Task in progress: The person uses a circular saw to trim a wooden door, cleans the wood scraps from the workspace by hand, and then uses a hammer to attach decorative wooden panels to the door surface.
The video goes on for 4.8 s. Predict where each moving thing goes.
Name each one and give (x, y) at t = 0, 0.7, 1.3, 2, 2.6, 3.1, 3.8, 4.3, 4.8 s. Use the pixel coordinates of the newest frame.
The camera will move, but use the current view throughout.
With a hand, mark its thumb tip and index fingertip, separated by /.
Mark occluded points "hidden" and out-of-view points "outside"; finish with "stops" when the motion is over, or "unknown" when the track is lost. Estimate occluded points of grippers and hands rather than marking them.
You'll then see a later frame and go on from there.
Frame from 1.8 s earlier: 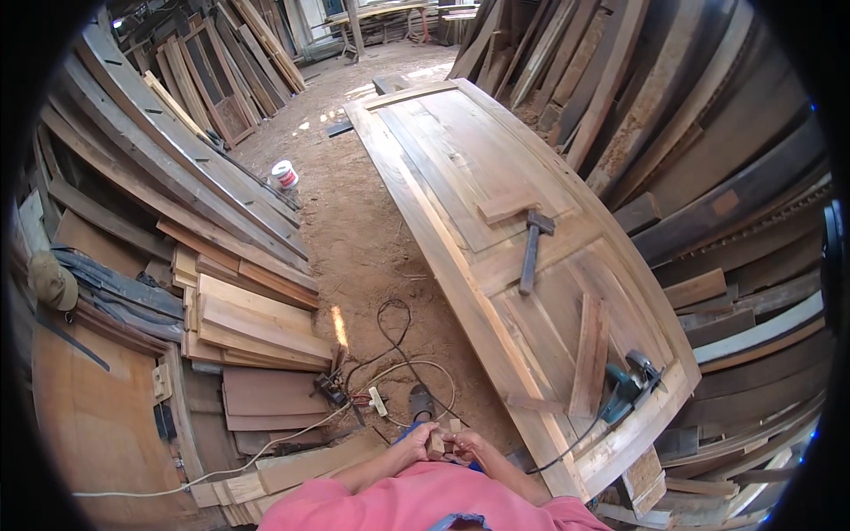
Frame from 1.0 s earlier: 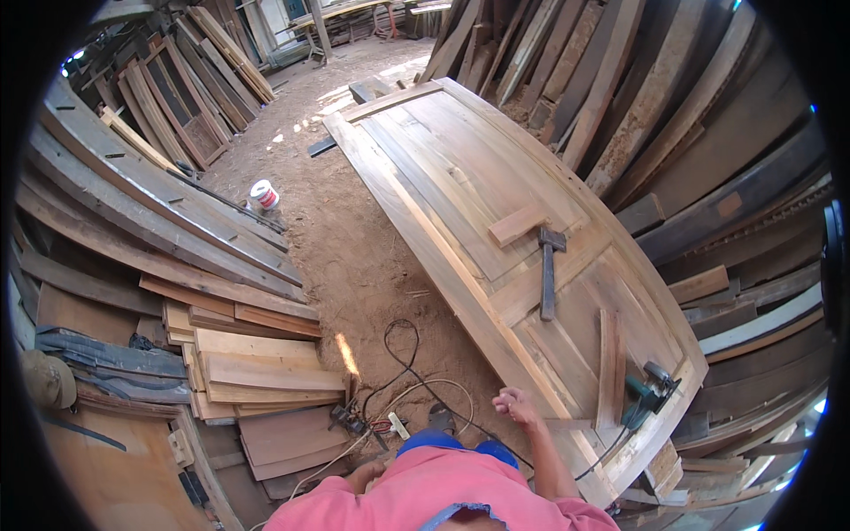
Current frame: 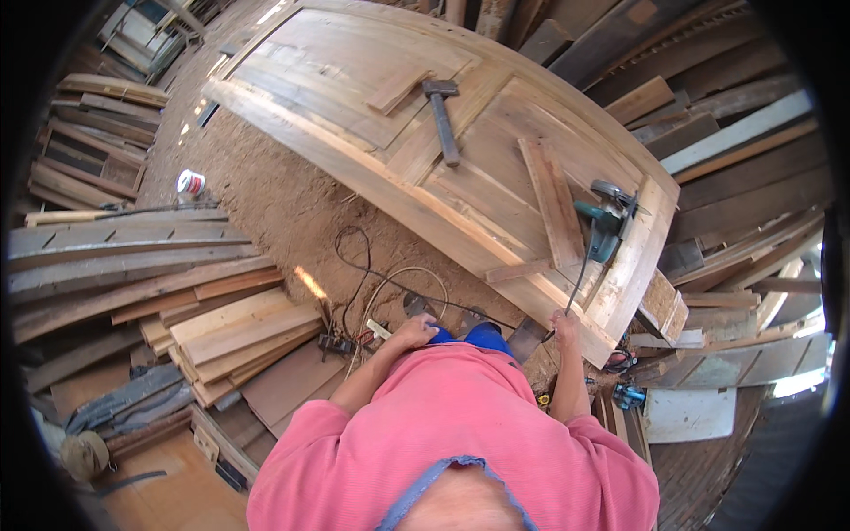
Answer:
teal circular saw: (607, 219) (607, 219) (607, 219) (606, 209) (614, 228) (622, 225) (386, 58) (341, 52) (328, 55)
short flat wooden block: (397, 88) (397, 88) (397, 88) (397, 88) (397, 88) (397, 88) (325, 84) (292, 92) (292, 92)
black power cord: (568, 308) (558, 337) (496, 276) (479, 260) (490, 264) (520, 265) (352, 131) (322, 109) (318, 120)
left hand: (436, 331)/(431, 320) (474, 348)/(481, 333) (463, 332)/(469, 323) (426, 287)/(430, 270) (425, 261)/(426, 259) (391, 157)/(381, 143) (333, 106)/(319, 89) (298, 120)/(287, 110) (298, 120)/(289, 110)
right hand: (554, 309)/(553, 314) (549, 339)/(545, 347) (486, 274)/(485, 284) (566, 202)/(572, 198) (583, 227)/(585, 231) (628, 216)/(626, 216) (387, 65)/(395, 62) (333, 65)/(343, 53) (311, 86)/(315, 76)

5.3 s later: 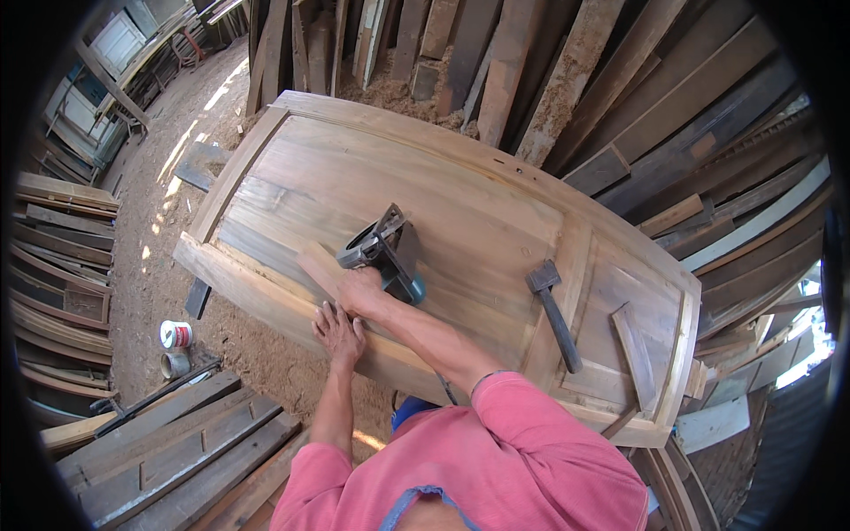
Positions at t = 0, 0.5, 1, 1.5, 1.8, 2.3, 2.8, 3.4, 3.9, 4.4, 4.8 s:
wooden T-square guide board: (635, 357) (635, 357) (635, 357) (630, 345) (604, 253) (251, 252) (255, 210) (276, 169) stops
left hand: (355, 323)/(334, 304) (356, 342)/(332, 326) (394, 370)/(371, 354) (409, 375)/(389, 359) (392, 392)/(386, 371) (303, 471)/(306, 471) (312, 453)/(318, 460) (245, 408)/(250, 410) (169, 365)/(172, 363) (146, 309)/(149, 313) (152, 314)/(154, 317)
right hand: (352, 306)/(351, 297) (564, 297)/(578, 275) (620, 379)/(645, 375) (621, 381)/(621, 384) (593, 328)/(593, 331) (331, 280)/(334, 285) (305, 245)/(305, 249) (279, 217)/(276, 224) (238, 228)/(250, 231) (188, 199)/(195, 190) (202, 165)/(213, 158)

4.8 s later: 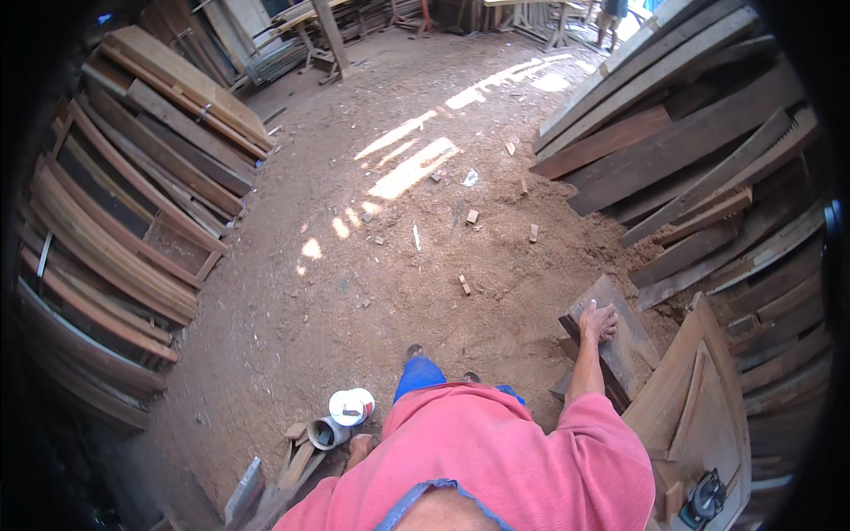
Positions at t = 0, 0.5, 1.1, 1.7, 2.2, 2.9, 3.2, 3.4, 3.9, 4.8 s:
left hand: (364, 407)/(364, 411) (361, 229)/(363, 232) (505, 237)/(505, 242) (619, 222)/(618, 226) (683, 293)/(680, 292) (690, 326)/(678, 326) (691, 322)/(680, 320) (693, 318)/(680, 319) (680, 330)/(664, 325) (701, 375)/(707, 390)
right hand: (592, 305)/(610, 308) (600, 314)/(612, 327) (592, 324)/(604, 334) (610, 325)/(607, 330) (602, 350)/(593, 354) (585, 412)/(571, 407) (581, 436)/(577, 429) (587, 436)/(578, 428) (546, 457)/(541, 448) (603, 413)/(581, 420)

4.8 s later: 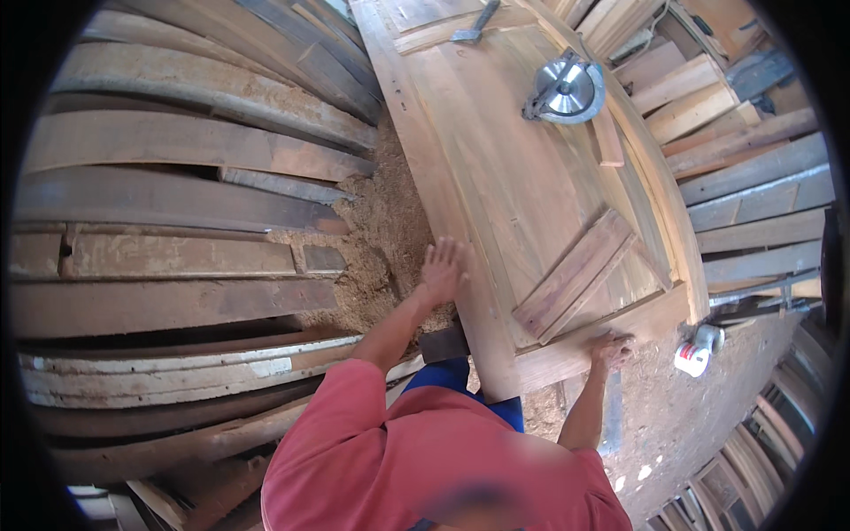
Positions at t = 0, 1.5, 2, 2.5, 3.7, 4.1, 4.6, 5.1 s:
wooden T-square guide board: (575, 275) (575, 275) (575, 275) (575, 275) (575, 275) (575, 275) (588, 254) (533, 214)
left hand: (466, 274)/(462, 243) (467, 298)/(479, 276) (455, 320)/(478, 299) (442, 308)/(471, 295) (446, 267)/(457, 224) (438, 278)/(459, 235) (434, 280)/(464, 249) (422, 126)/(395, 120)
right hand: (613, 330)/(635, 338) (613, 331)/(636, 337) (550, 355)/(582, 360) (555, 353)/(581, 356) (528, 372)/(519, 377) (523, 382)/(524, 390) (558, 307)/(564, 324) (540, 282)/(553, 285)

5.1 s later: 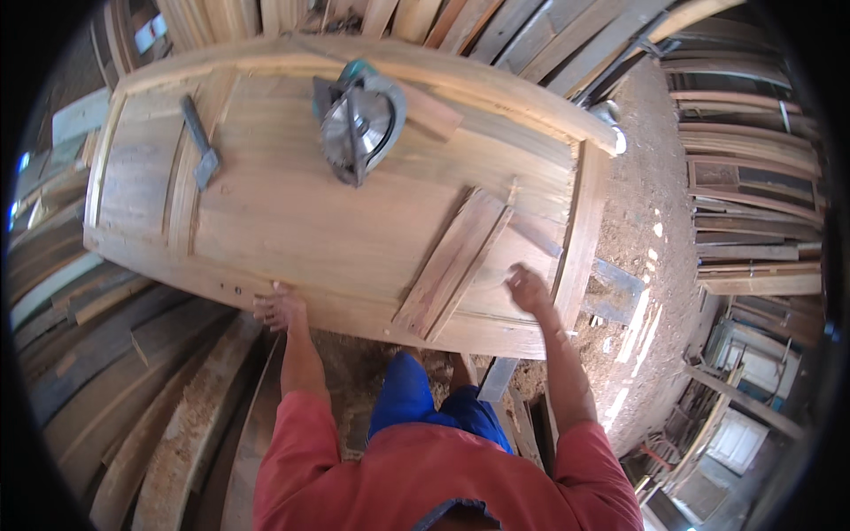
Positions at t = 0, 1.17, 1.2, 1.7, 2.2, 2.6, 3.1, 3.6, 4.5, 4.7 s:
teal circular saw: (360, 122) (360, 122) (360, 122) (360, 122) (360, 122) (365, 118) (395, 131) (397, 182) (572, 332) (579, 368)
wooden T-square guide board: (453, 264) (529, 278) (535, 278) (543, 265) (542, 267) (541, 264) (545, 267) (551, 272) stops
black power cord: hidden hidden hidden (315, 38) (315, 38) (315, 38) (375, 42) (401, 71) (489, 259) (476, 291)
left hand: (275, 284)/(253, 304) (300, 280)/(270, 282) (307, 280)/(276, 282) (314, 262)/(301, 262) (370, 51)/(355, 35) (345, 81)/(337, 75) (377, 114)/(377, 95) (388, 195)/(395, 181) (475, 242)/(493, 228) (467, 294)/(471, 275)
right hand: (501, 284)/(508, 271) (524, 349)/(523, 354) (521, 348)/(519, 353) (494, 318)/(493, 319) (509, 286)/(515, 284) (504, 286)/(518, 281) (504, 273)/(514, 275) (417, 179)/(400, 187) (571, 342)/(570, 329) (588, 385)/(585, 369)

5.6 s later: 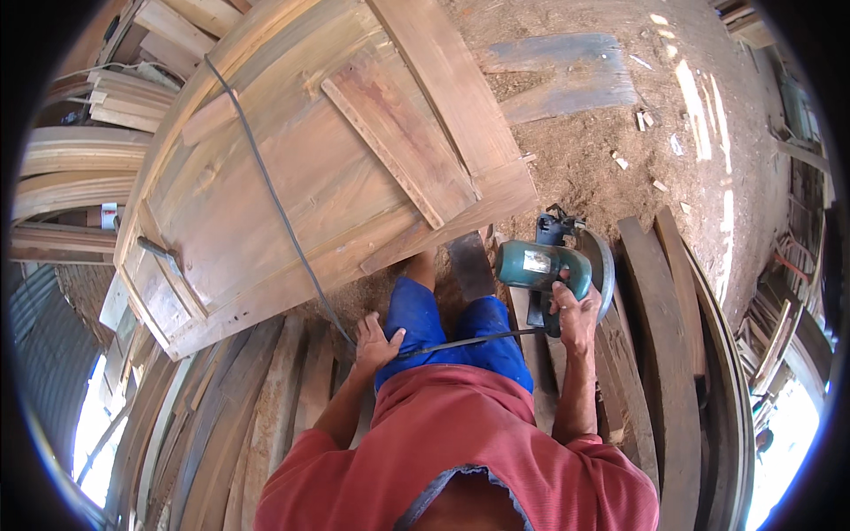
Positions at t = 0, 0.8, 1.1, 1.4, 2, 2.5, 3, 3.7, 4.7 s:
teal circular saw: (555, 268) (572, 259) (574, 258) (575, 257) (573, 259) (574, 260) (573, 263) (560, 266) (591, 255)
wooden T-square guide board: (398, 142) (434, 171) (448, 156) (462, 150) (477, 146) stops
left hand: (400, 330)/(370, 307) (429, 277)/(451, 259) (432, 256)/(454, 245) (442, 250)/(465, 238) (455, 248)/(483, 229) stops
right hand: (559, 284)/(562, 275) (577, 277)/(580, 265) (579, 281)/(582, 267) (582, 286)/(587, 269) (578, 293)/(583, 273) (578, 293)/(582, 274) (577, 295)/(581, 276) (564, 304)/(567, 285) (600, 287)/(601, 268)

